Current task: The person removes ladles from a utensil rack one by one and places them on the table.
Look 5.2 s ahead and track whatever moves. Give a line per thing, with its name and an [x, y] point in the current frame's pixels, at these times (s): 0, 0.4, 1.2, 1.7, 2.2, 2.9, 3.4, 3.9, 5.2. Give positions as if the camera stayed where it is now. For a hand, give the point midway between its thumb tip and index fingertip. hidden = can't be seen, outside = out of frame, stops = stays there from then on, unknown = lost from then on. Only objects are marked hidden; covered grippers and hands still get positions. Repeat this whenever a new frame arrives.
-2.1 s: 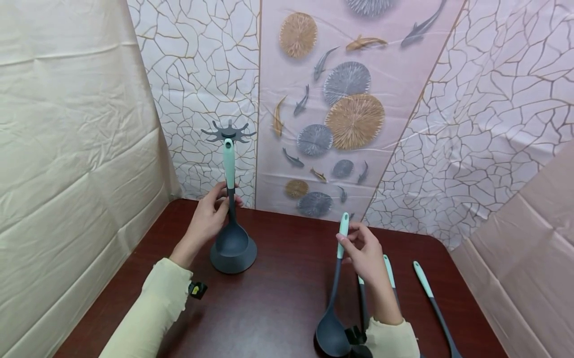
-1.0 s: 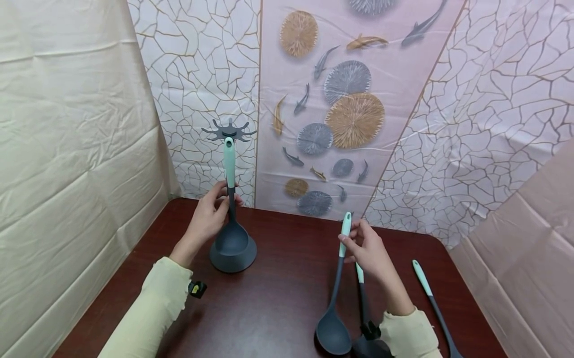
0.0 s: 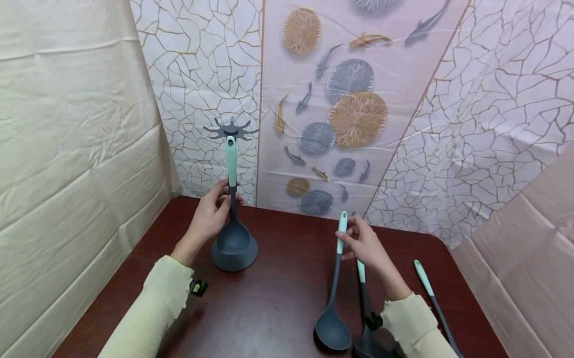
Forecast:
gray ladle with mint handle: [335, 287] [334, 287] [334, 291] [334, 298] [335, 300] [336, 304] stops
right hand: [343, 226] [343, 226] [341, 236] [341, 242] [340, 247] [341, 256] [341, 258] [341, 259] [339, 240]

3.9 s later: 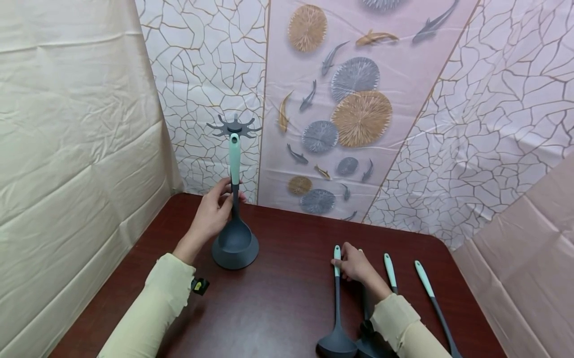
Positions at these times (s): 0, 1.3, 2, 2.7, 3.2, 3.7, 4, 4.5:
gray utensil rack with hooks: [235, 200] [235, 199] [235, 200] [235, 199] [235, 199] [235, 199] [235, 199] [231, 189]
right hand: [342, 259] [341, 240] [346, 227] [345, 222] [340, 222] [338, 222] [337, 221] [333, 217]

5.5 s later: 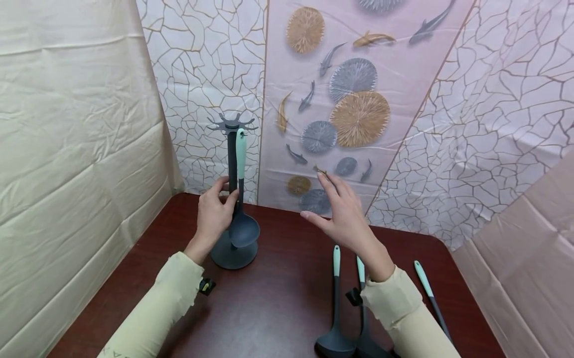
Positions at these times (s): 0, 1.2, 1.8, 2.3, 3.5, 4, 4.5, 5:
right hand: [316, 193] [294, 176] [284, 170] [277, 165] [251, 153] [246, 153] [244, 155] [243, 159]

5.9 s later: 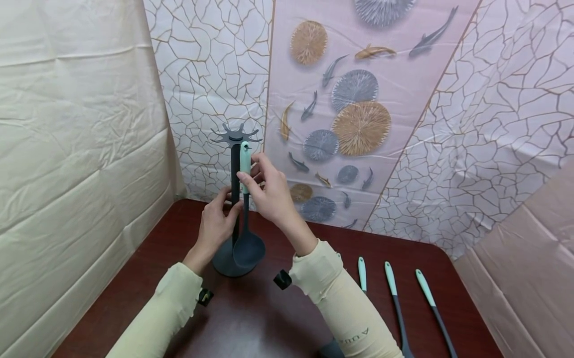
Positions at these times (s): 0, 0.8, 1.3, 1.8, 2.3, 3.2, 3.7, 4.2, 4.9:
gray ladle with mint handle: [246, 205] [247, 206] [250, 207] [253, 209] [253, 210] [257, 212] [258, 215] stops
right hand: [248, 169] [249, 169] [250, 170] [252, 171] [251, 171] [254, 173] [255, 175] stops

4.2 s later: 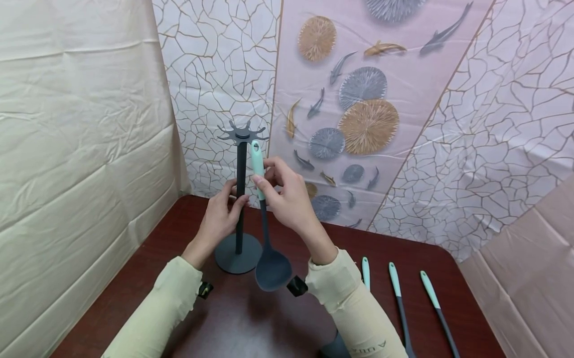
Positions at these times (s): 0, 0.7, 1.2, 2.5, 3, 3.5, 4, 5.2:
gray ladle with mint handle: [265, 216] [266, 216] [272, 218] [282, 221] [290, 223] [295, 226] [299, 235] [304, 255]
right hand: [261, 173] [265, 174] [271, 176] [290, 177] [300, 179] [305, 182] [313, 190] [319, 209]

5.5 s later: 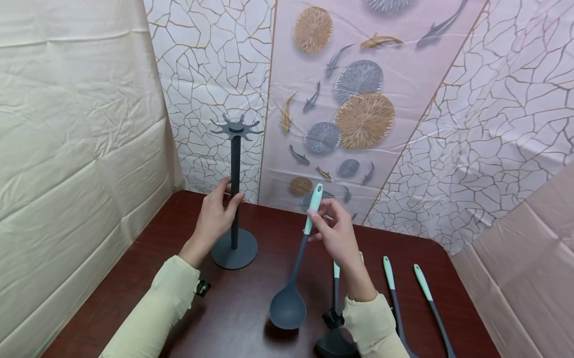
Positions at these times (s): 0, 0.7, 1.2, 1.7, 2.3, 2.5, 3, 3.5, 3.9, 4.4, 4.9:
gray ladle with mint handle: [300, 256] [305, 261] [306, 268] [307, 272] [304, 277] [304, 277] [305, 279] [304, 282] [304, 283] [304, 288] [305, 290]
right hand: [316, 209] [320, 215] [321, 221] [320, 225] [316, 230] [316, 230] [316, 232] [315, 235] [315, 237] [314, 241] [315, 245]

